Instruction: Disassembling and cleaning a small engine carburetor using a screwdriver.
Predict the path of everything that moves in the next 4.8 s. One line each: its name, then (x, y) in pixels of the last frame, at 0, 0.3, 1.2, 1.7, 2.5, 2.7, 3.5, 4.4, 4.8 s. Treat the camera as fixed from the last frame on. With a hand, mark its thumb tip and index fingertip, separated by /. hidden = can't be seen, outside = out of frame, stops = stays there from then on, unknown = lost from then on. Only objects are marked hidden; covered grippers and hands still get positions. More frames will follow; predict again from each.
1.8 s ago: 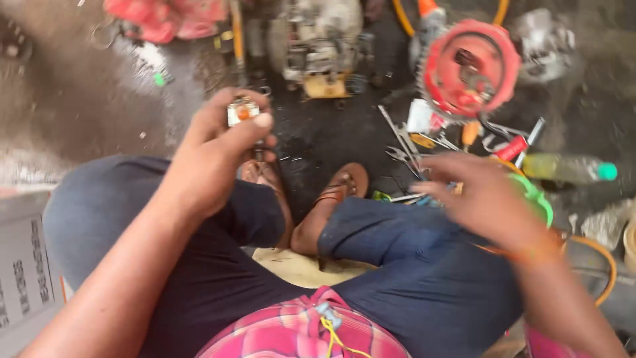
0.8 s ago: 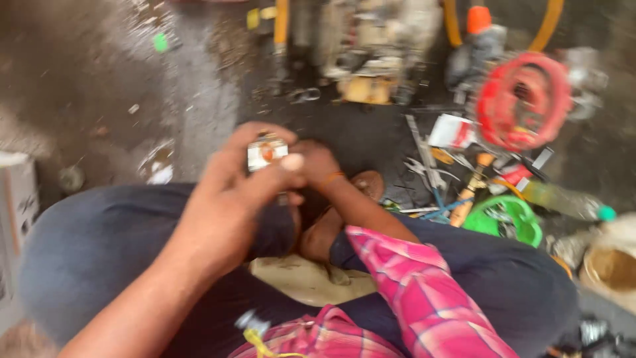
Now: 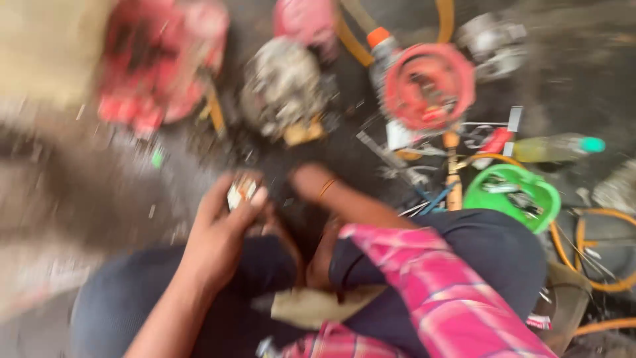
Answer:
small metal carburetor with orange primer bulb: (241, 193) (252, 178) (232, 190) (217, 190) (196, 189) (213, 214) (277, 253) (222, 253) (217, 255)
left hand: (260, 194)/(260, 181) (278, 193)/(268, 169) (246, 196)/(243, 167) unknown
right hand: (299, 186)/(297, 184) (291, 189)/(293, 184) (463, 178)/(469, 176) (547, 218)/(557, 211) (392, 255)/(384, 250) (375, 208)/(379, 195) (431, 202)/(433, 192) (355, 300)/(351, 271) (354, 298)/(351, 268)

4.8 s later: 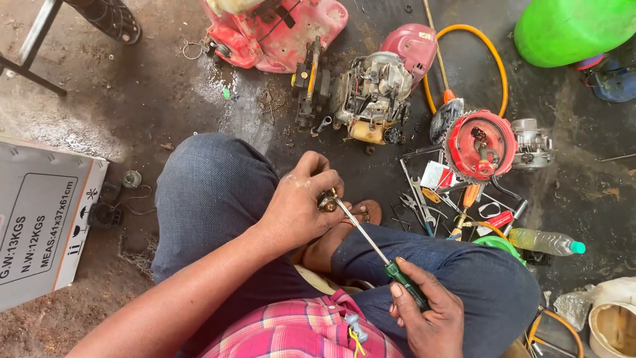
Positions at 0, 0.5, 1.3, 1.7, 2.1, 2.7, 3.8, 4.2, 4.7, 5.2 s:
small metal carburetor with orange primer bulb: (326, 201) (322, 203) (333, 203) (334, 212) (330, 210) (329, 211) (328, 210) (331, 209) (329, 204) (330, 203)
green-handled screwdriver: (384, 259) (373, 259) (401, 249) (409, 246) (405, 239) (399, 245) (400, 241) (405, 236) (391, 248) (390, 257)
left hand: (351, 215)/(335, 193) (329, 204)/(325, 191) (353, 218)/(342, 194) (341, 219)/(341, 199) (337, 218)/(339, 198) (338, 219)/(339, 199) (336, 217)/(335, 196) (330, 219)/(336, 196) stops
right hand: (395, 288)/(400, 263) (382, 281)/(373, 255) (453, 276)/(459, 236) (447, 274)/(464, 240) (439, 270)/(455, 239) (447, 272)/(448, 239) (448, 267)/(444, 241) (449, 266)/(452, 233) (406, 280)/(410, 262) (406, 288)/(408, 267)

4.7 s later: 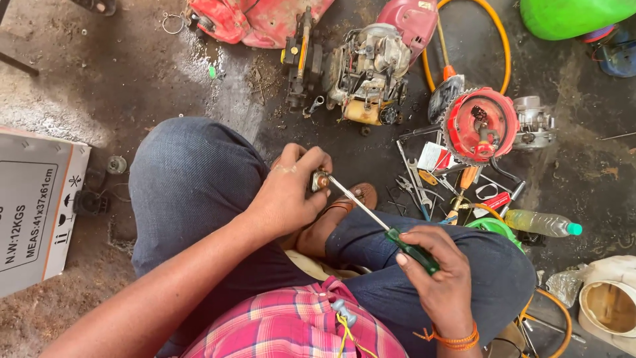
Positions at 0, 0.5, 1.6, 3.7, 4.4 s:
small metal carburetor with orange primer bulb: (319, 181) (320, 180) (306, 182) (326, 174) (325, 172)
green-handled screwdriver: (384, 226) (383, 235) (359, 237) (404, 202) (396, 210)
left hand: (323, 194)/(327, 169) (320, 192)/(326, 168) (309, 187)/(317, 174) (325, 185)/(335, 160) (323, 183)/(332, 158)
right hand: (399, 258)/(403, 240) (398, 266)/(400, 245) (369, 264)/(364, 238) (438, 230)/(448, 195) (432, 237)/(448, 206)

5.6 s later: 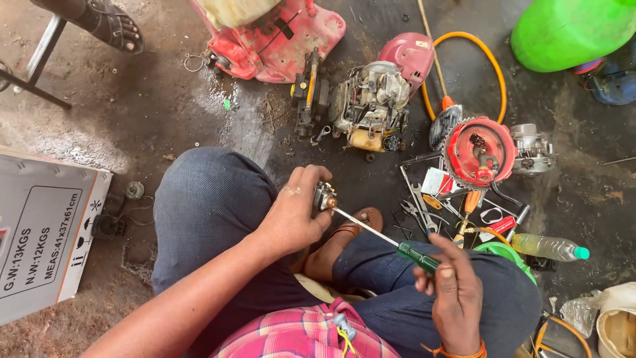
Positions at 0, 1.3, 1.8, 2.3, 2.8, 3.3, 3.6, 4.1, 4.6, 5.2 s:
green-handled screwdriver: (394, 244) (367, 257) (362, 250) (377, 249) (396, 233) (394, 232) (394, 233) (391, 231) (390, 232) (395, 228)
left hand: (328, 211)/(330, 178) (329, 212)/(325, 188) (321, 209)/(319, 192) (330, 218)/(332, 190) (332, 214)/(336, 185) (324, 208)/(333, 177) stops
right hand: (440, 268)/(445, 239) (387, 281)/(370, 256) (375, 278)/(371, 254) (395, 272)/(387, 247) (438, 259)/(450, 221) (430, 261)/(450, 223) (431, 263)/(445, 228) (433, 260)/(440, 229) (434, 260)/(440, 229) (435, 261)/(444, 225)

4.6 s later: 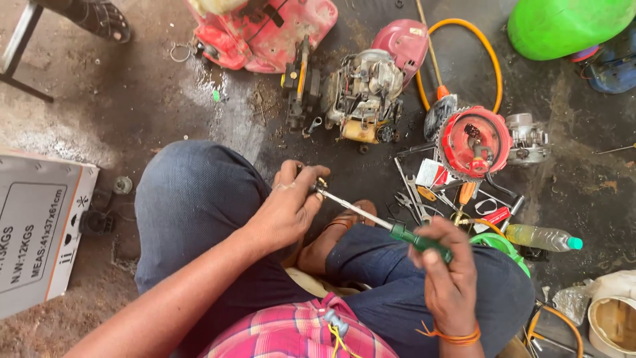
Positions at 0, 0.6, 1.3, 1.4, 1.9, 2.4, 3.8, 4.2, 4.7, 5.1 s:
green-handled screwdriver: (385, 224) (390, 221) (379, 223) (383, 220) (375, 225) (367, 239) (358, 243) (376, 232) (380, 231) (385, 228)
right hand: (429, 253)/(436, 221) (430, 254)/(440, 218) (419, 251)/(426, 227) (414, 250)/(434, 223) (399, 250)/(399, 236) (376, 260)/(376, 240) (373, 264)/(365, 248) (427, 254)/(416, 231) (427, 252)/(424, 222) (424, 257)/(437, 221)

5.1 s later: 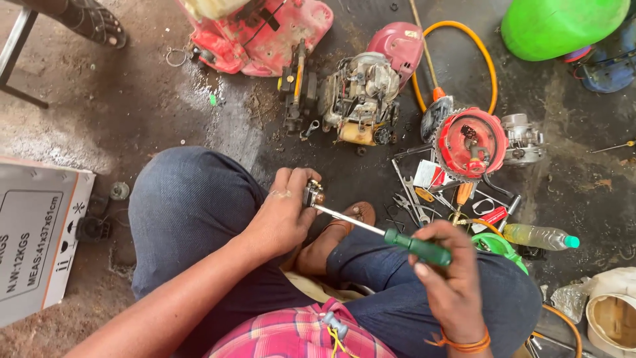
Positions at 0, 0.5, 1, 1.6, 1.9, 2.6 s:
right hand: (422, 262)/(434, 225) (428, 265)/(439, 226) (428, 265)/(428, 236) (430, 264)/(431, 231) stops

